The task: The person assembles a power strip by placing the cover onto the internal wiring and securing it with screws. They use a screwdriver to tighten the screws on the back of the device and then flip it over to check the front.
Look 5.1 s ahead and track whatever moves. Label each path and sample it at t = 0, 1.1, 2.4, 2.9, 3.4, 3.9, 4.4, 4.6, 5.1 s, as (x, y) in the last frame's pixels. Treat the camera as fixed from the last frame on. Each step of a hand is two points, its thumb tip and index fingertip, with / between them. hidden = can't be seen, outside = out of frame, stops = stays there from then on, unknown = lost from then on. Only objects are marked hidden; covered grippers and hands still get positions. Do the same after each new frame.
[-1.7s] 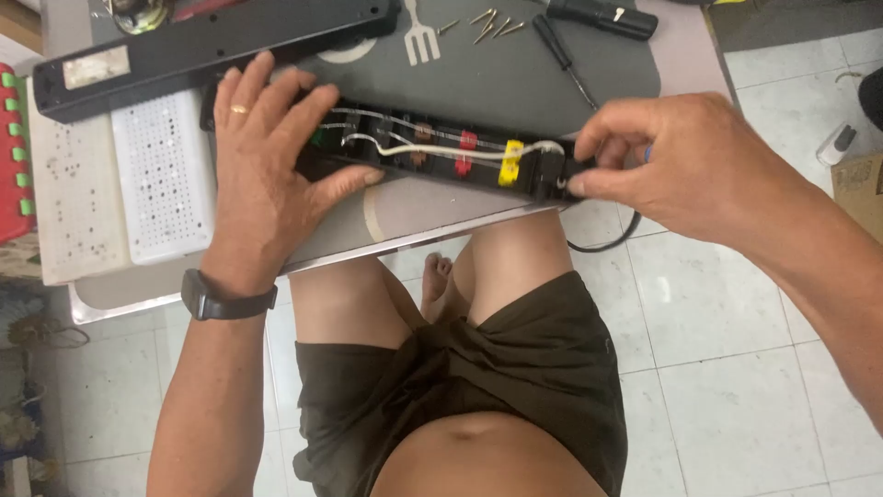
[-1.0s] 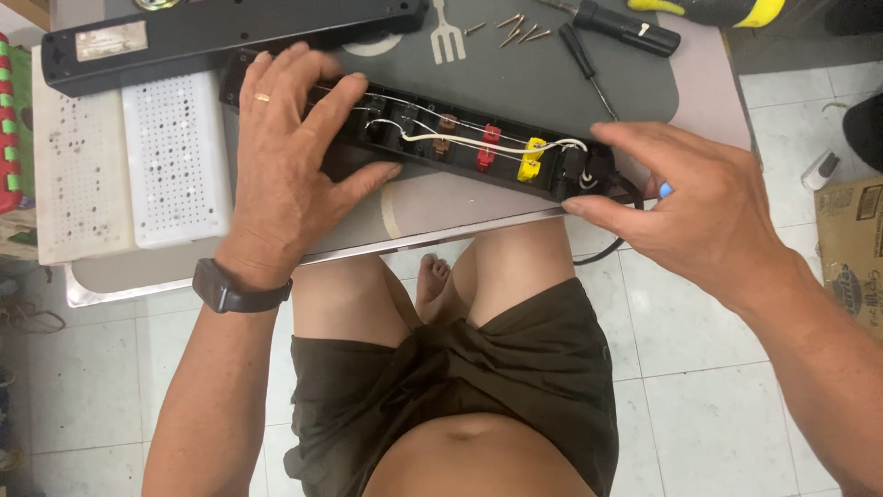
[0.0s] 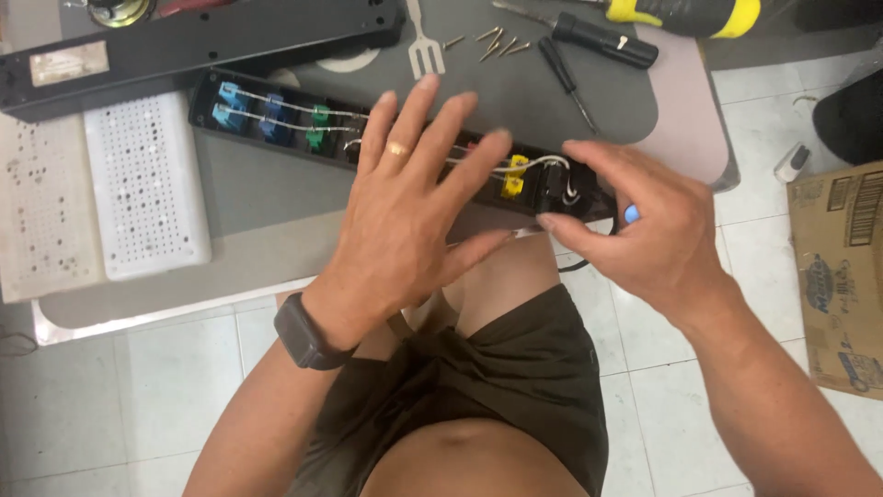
black power strip body with coloured sockets and wiring: (393, 149) (384, 160) (406, 155) (389, 172) (390, 183) (432, 194) (482, 192) (484, 184) (482, 174)
slim screwdriver with blue cap: (632, 214) hidden (617, 220) (613, 227) (625, 233) (635, 233) stops
left hand: (513, 227)/(503, 141) (459, 194)/(480, 140) (465, 204)/(456, 124) (458, 203)/(463, 167) (530, 229)/(533, 177) (542, 238)/(554, 202) (545, 238)/(557, 204) (542, 247)/(559, 201) (538, 235)/(557, 197)
right hand: (549, 207)/(570, 149) (532, 215)/(602, 167) (541, 210)/(577, 137) (542, 221)/(556, 169) (563, 249)/(565, 161) (571, 249)/(585, 166) (567, 227)/(600, 174) (570, 224)/(599, 173) (570, 213)/(592, 174)

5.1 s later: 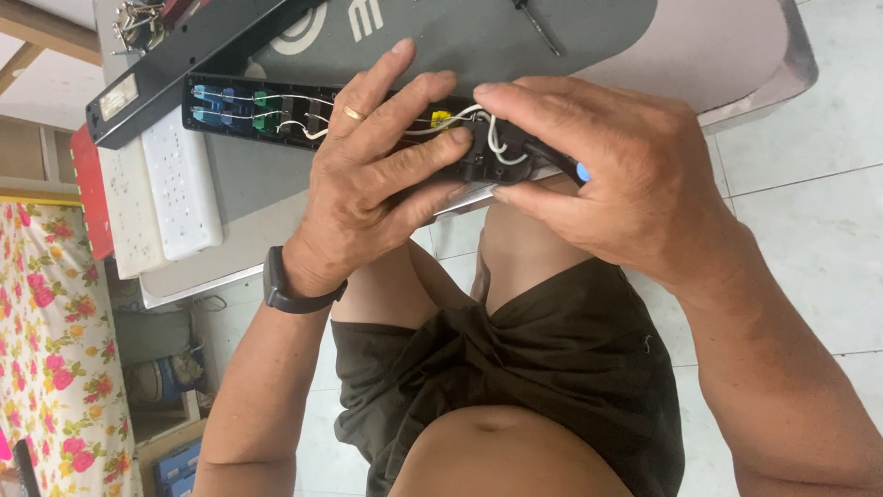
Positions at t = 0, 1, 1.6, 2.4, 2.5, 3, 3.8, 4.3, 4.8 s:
black power strip body with coloured sockets and wiring: (352, 121) (391, 117) (320, 150) (349, 149) (347, 146) (382, 144) (334, 154) (342, 164) (343, 172)
black power strip back cover: (214, 44) (214, 44) (214, 44) (214, 44) (214, 44) (221, 43) (256, 77) (314, 105) (325, 128)
slim screwdriver with blue cap: (582, 173) (597, 151) (559, 122) (611, 129) (613, 127) (582, 114) (586, 156) (621, 175) (660, 155)
left hand: (460, 185)/(467, 134) (343, 179)/(258, 112) (285, 227)/(201, 143) (242, 205)/(130, 130) (243, 204)/(137, 126) (153, 111)/(86, 21) (190, 139)/(90, 19) (253, 182)/(186, 73) (280, 192)/(214, 94)
right hand: (504, 152)/(490, 96) (515, 160)/(519, 89) (500, 171)/(483, 56) (537, 161)/(535, 38) (539, 152)/(541, 30) (505, 151)/(513, 15) (489, 150)/(527, 51) (540, 141)/(545, 106) (569, 162)/(558, 127)

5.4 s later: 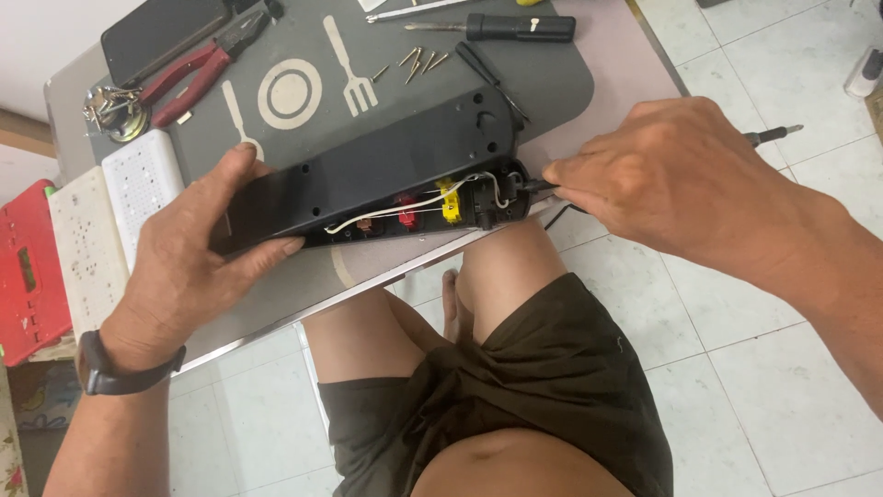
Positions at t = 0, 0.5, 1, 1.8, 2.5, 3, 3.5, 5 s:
black power strip body with coloured sockets and wiring: (370, 224) (353, 237) (354, 241) (353, 236) (351, 209) (358, 194) (358, 198) (353, 225)
black power strip back cover: (320, 188) (339, 199) (337, 205) (344, 200) (352, 167) (357, 151) (358, 152) (356, 188)
slim screwdriver with blue cap: (766, 135) (768, 156) (762, 157) hidden hidden hidden hidden (562, 12)
left hand: (290, 244)/(245, 149) (303, 246)/(292, 180) (291, 267)/(301, 199) (321, 254)/(314, 199) (327, 186)/(330, 146) (325, 153)/(339, 142) (319, 162)/(330, 167) (321, 242)/(284, 173)
right hand: (580, 153)/(605, 194) (565, 154)/(567, 174) (562, 159)/(568, 174) (546, 209)/(553, 156) unknown

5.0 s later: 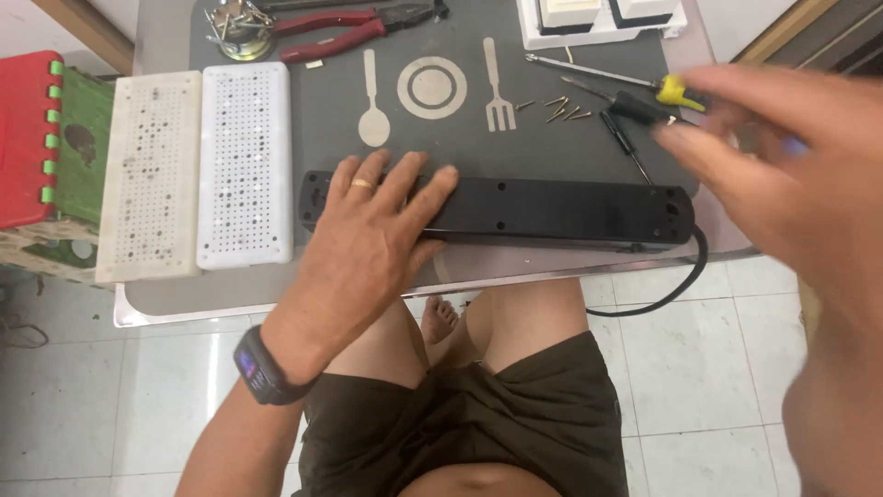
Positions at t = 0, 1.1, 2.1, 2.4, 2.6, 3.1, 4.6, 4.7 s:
black power strip body with coloured sockets and wiring: (497, 239) (474, 248) stops
small metal screw: (526, 105) hidden (500, 187) stops
left hand: (440, 242)/(449, 169) (452, 236)/(443, 182) (458, 243)/(437, 186) (447, 237)/(437, 188) (439, 230)/(439, 187) (445, 236)/(445, 190) (413, 224)/(436, 187) (419, 222)/(434, 184)
right hand: (669, 124)/(683, 70) (483, 101)/(495, 99) (511, 184)/(518, 168) (514, 186)/(541, 195) (516, 188)/(558, 201) (580, 104)/(574, 77) (532, 222)/(547, 235) (521, 227)/(523, 228)

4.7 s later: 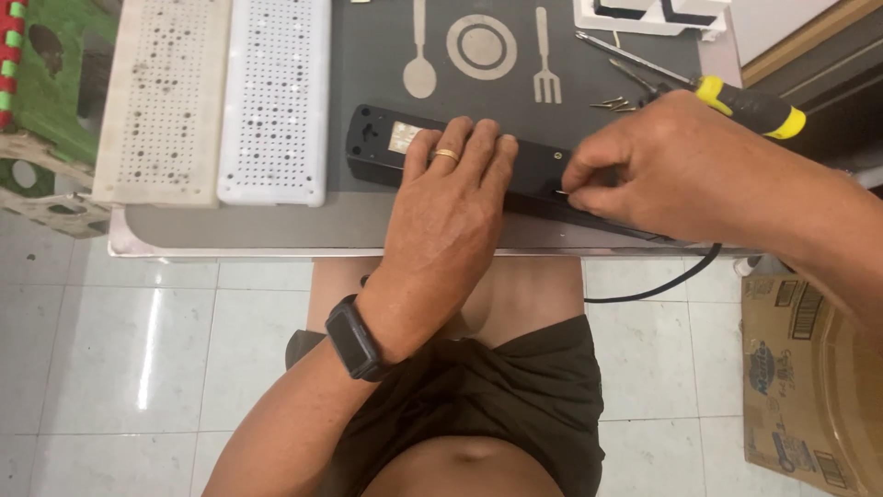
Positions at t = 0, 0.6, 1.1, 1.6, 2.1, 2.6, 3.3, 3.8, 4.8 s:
left hand: (479, 175)/(507, 136) (476, 174)/(508, 140) (478, 174)/(509, 138) (473, 175)/(509, 140) (469, 177)/(509, 140) (473, 180)/(513, 141) (477, 182)/(514, 144) (469, 190)/(513, 144) (492, 200)/(502, 129)
right hand: (580, 194)/(579, 196) (562, 186)/(564, 198) (561, 194)/(556, 181) (555, 187)/(555, 175) (578, 188)/(575, 172) (600, 180)/(585, 160) (631, 100)/(651, 120) (623, 79)/(635, 91) (359, 134)/(408, 136)

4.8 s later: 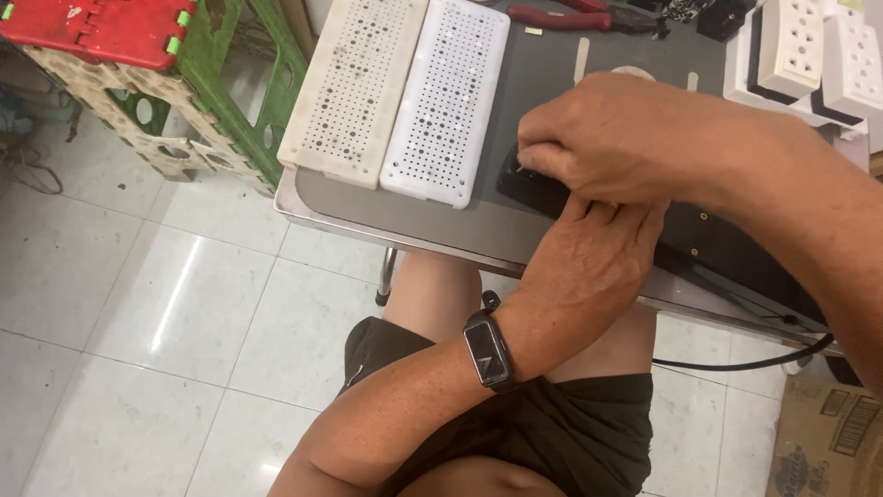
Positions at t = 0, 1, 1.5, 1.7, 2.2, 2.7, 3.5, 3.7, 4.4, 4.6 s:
slim screwdriver with blue cap: hidden hidden (839, 89) (840, 89) (770, 127) (675, 177) (665, 162) (670, 164) hidden hidden
small metal screw: hidden hidden hidden hidden hidden (550, 127) (539, 131) (539, 142) stops
left hand: (626, 241)/(666, 178) (642, 236)/(679, 196) (611, 236)/(670, 197) (612, 236)/(671, 194) (634, 241)/(668, 191) (637, 233)/(668, 185) (636, 230)/(670, 184) (635, 233)/(672, 185) (631, 231)/(674, 188) (626, 253)/(682, 198)
right hand: (531, 153)/(584, 165) (700, 111)/(737, 123) (778, 175)/(767, 184) (773, 177)/(772, 186) (707, 139)/(702, 138) (568, 110)/(547, 128) (547, 123)/(548, 147) (553, 134)/(550, 159) (558, 121)/(572, 136) (698, 119)/(707, 128)

